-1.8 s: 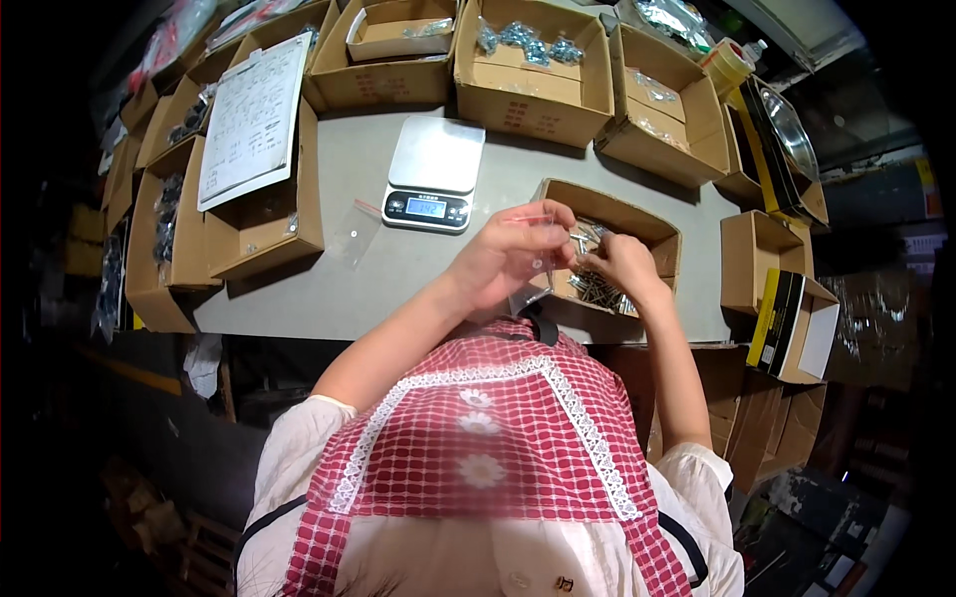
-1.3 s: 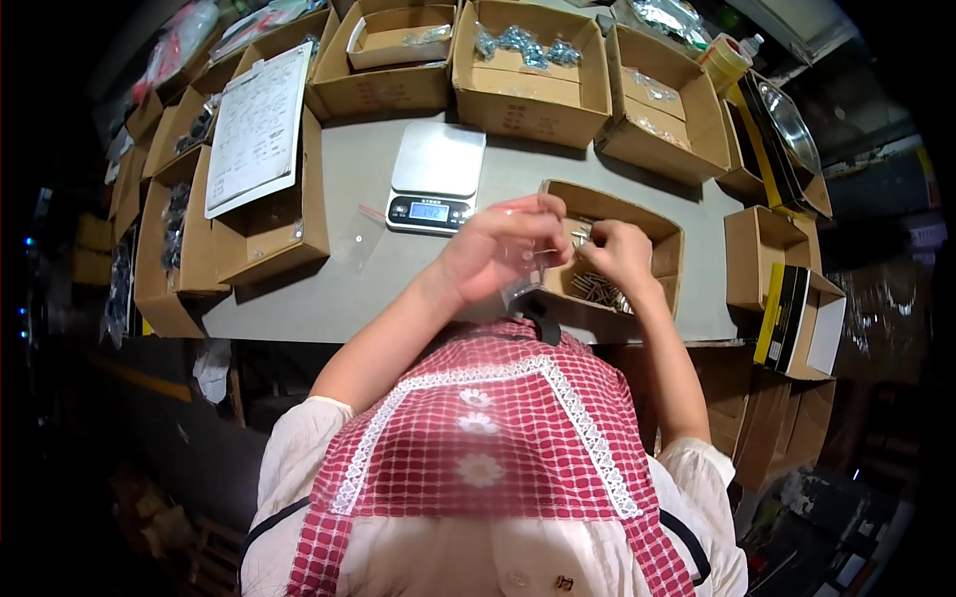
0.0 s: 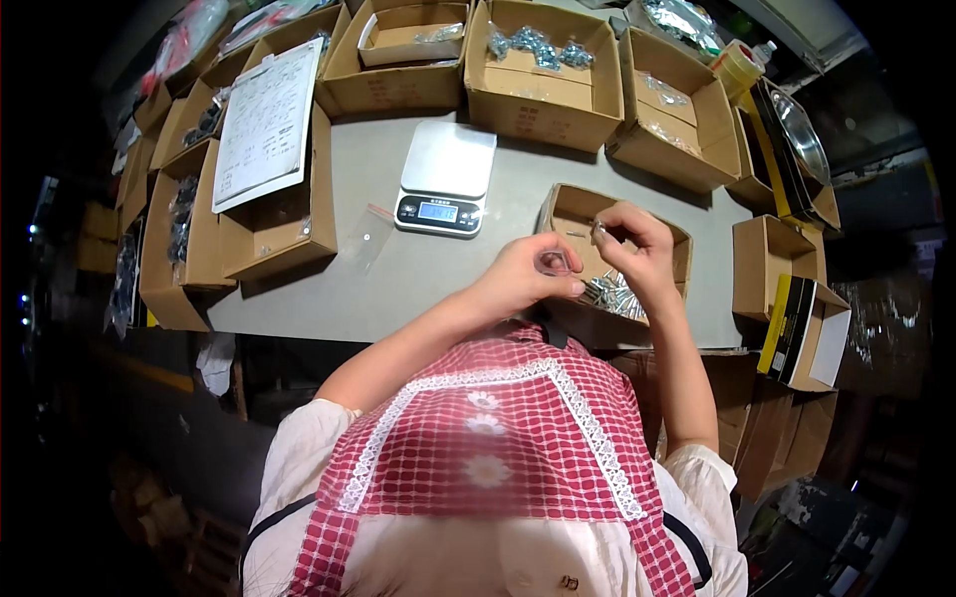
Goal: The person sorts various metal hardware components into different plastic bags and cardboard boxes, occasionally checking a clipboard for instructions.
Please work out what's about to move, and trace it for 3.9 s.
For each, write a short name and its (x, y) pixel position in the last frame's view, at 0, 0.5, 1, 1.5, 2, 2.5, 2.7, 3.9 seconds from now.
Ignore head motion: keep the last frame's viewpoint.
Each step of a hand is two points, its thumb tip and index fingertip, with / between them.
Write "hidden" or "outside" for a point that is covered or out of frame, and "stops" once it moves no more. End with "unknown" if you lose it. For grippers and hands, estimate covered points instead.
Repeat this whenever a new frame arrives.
right hand: (592, 242)/(592, 229) (605, 241)/(610, 235) (594, 237)/(601, 229) (616, 232)/(616, 221) (619, 264)/(621, 254) (613, 252)/(620, 244) (607, 255)/(613, 245) (601, 246)/(603, 240)

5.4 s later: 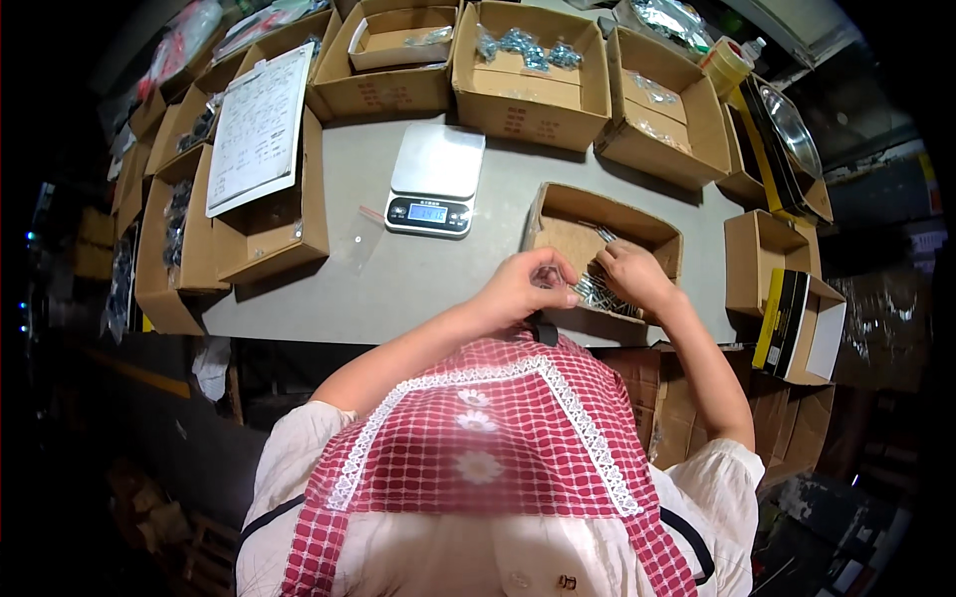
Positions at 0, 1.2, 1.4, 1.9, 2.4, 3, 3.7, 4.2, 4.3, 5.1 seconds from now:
right hand: (609, 273)/(606, 263) (566, 297)/(549, 288) (566, 276)/(555, 271) (600, 242)/(603, 240) (585, 278)/(573, 259) (591, 230)/(593, 227) (591, 254)/(598, 247) (604, 276)/(612, 270) (603, 283)/(608, 278) (580, 282)/(590, 274)

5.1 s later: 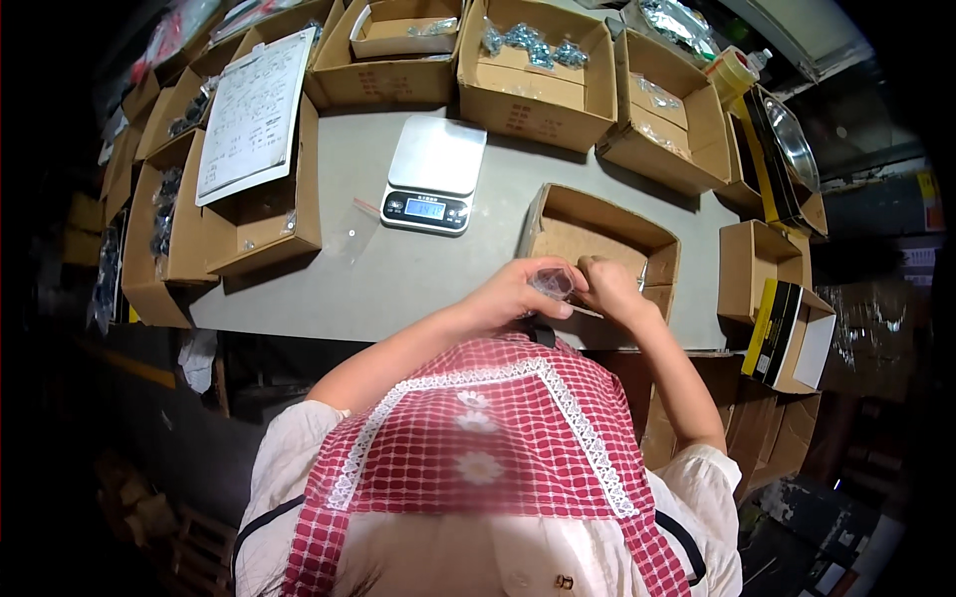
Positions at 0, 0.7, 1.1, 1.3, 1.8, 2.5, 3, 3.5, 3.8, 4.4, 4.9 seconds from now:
right hand: (576, 283)/(586, 276) (582, 269)/(580, 253) (572, 291)/(578, 281) (576, 265)/(580, 257) (605, 258)/(621, 254) (595, 271)/(608, 268) (586, 267)/(584, 250) (604, 270)/(615, 267) (585, 283)/(593, 274) (587, 269)/(587, 263) (588, 236)/(590, 221)

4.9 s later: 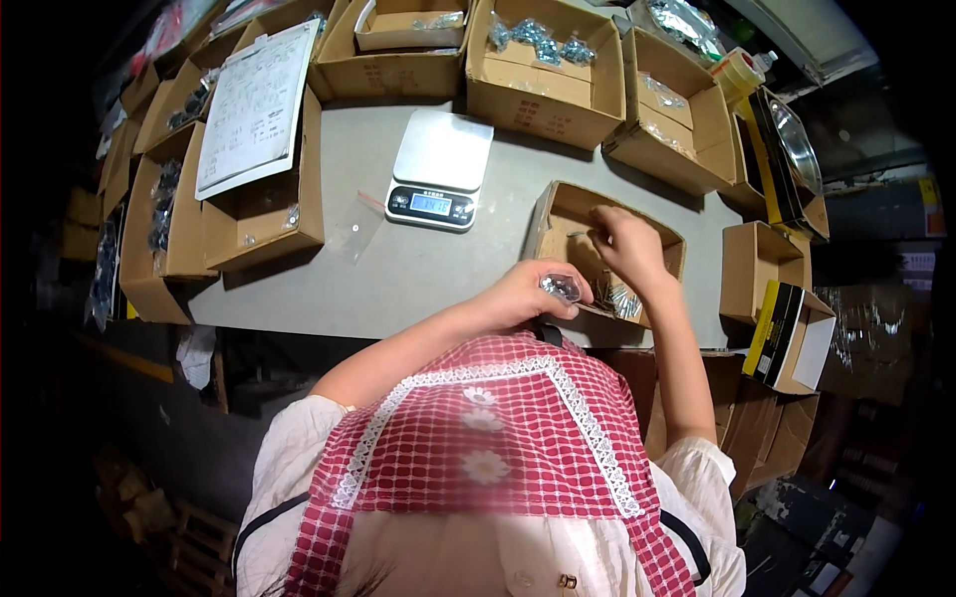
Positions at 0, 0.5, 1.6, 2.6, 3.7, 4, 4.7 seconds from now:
small clear zip bag: (560, 288) (559, 286) (550, 244) (403, 212) hidden hidden hidden
small clear zip bag: (357, 225) (357, 225) (357, 225) (357, 225) (363, 247) (389, 250) (454, 288)
left hand: (574, 316)/(586, 299) (572, 314)/(586, 292) (536, 224)/(534, 220) (383, 205)/(380, 202) (368, 209)/(369, 195) (378, 241)/(375, 227) (450, 260)/(445, 266)
right hand: (595, 235)/(598, 220) (594, 264)/(588, 246) (575, 234)/(587, 227) (420, 214)/(411, 197) (457, 209)/(457, 199) (445, 247)/(443, 235) (474, 291)/(467, 282)

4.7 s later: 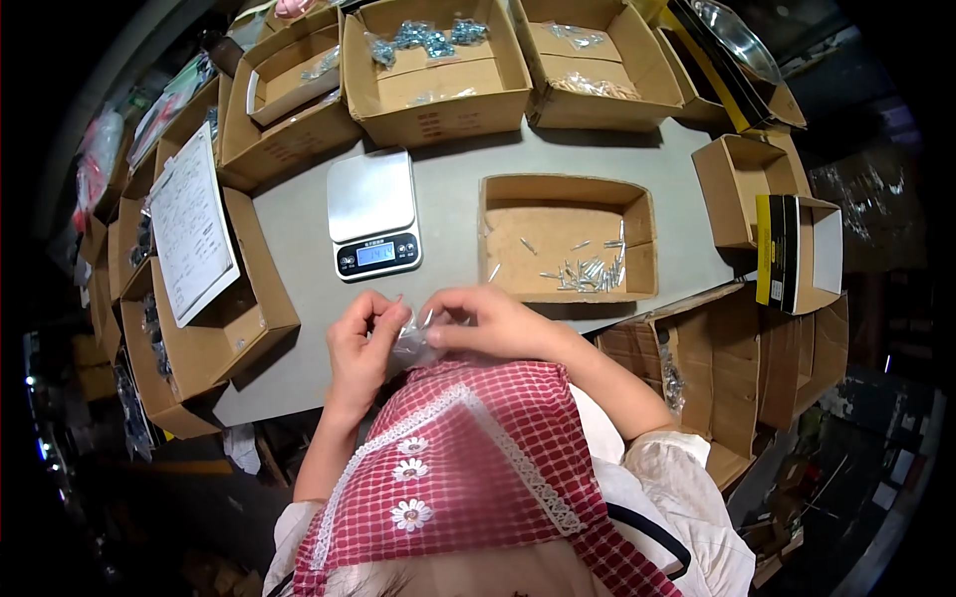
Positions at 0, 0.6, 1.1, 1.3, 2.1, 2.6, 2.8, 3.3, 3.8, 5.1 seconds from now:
small clear zip bag: (414, 337) (467, 293) (454, 294) (453, 288) (486, 302) (514, 275) (511, 279) (508, 275) stops
cardboard box of metal pins: (568, 239) (568, 239) (563, 238) (563, 240) (551, 251) stops
left hand: (402, 311)/(401, 317) (484, 293)/(462, 276) (472, 287)/(456, 257) (473, 294)/(457, 253) (479, 303)/(482, 266) (539, 288)/(528, 267) (541, 291)/(529, 271) (539, 294)/(530, 270) (539, 293)/(533, 267) (531, 292)/(525, 271)
right hand: (432, 334)/(426, 324) (528, 299)/(489, 275) (632, 237)/(641, 195) (647, 262)/(656, 222) (527, 323)/(492, 317) (587, 233)/(577, 225) (582, 232)/(575, 225) (555, 226)/(555, 221) (548, 222)/(550, 220) (525, 245)/(525, 229)

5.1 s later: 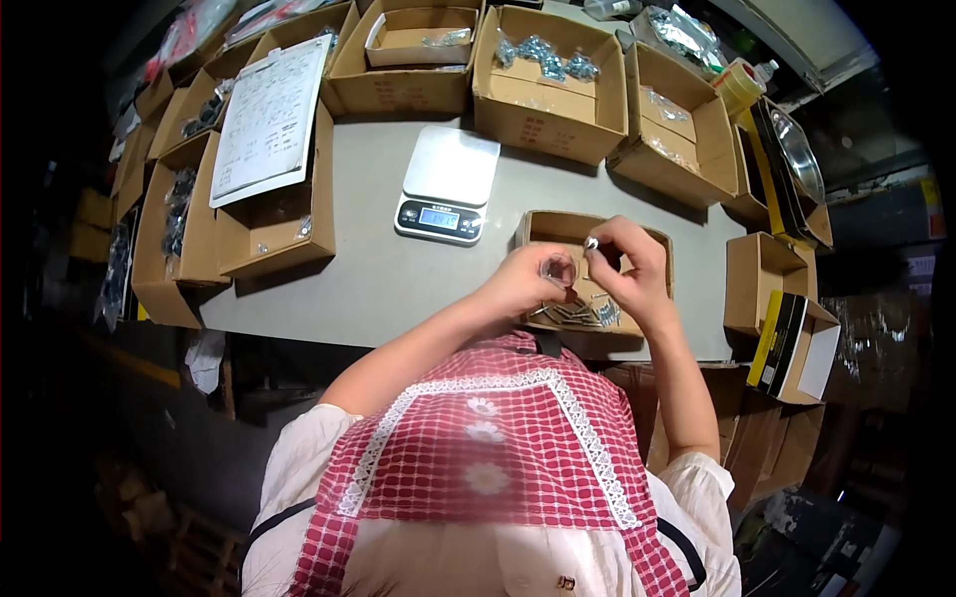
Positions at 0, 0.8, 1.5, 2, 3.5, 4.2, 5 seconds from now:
right hand: (585, 255)/(590, 242) (609, 291)/(616, 278) (613, 299)/(636, 295) (615, 288)/(620, 285) (610, 305)/(616, 296) (636, 282)/(636, 274) (586, 266)/(586, 251)

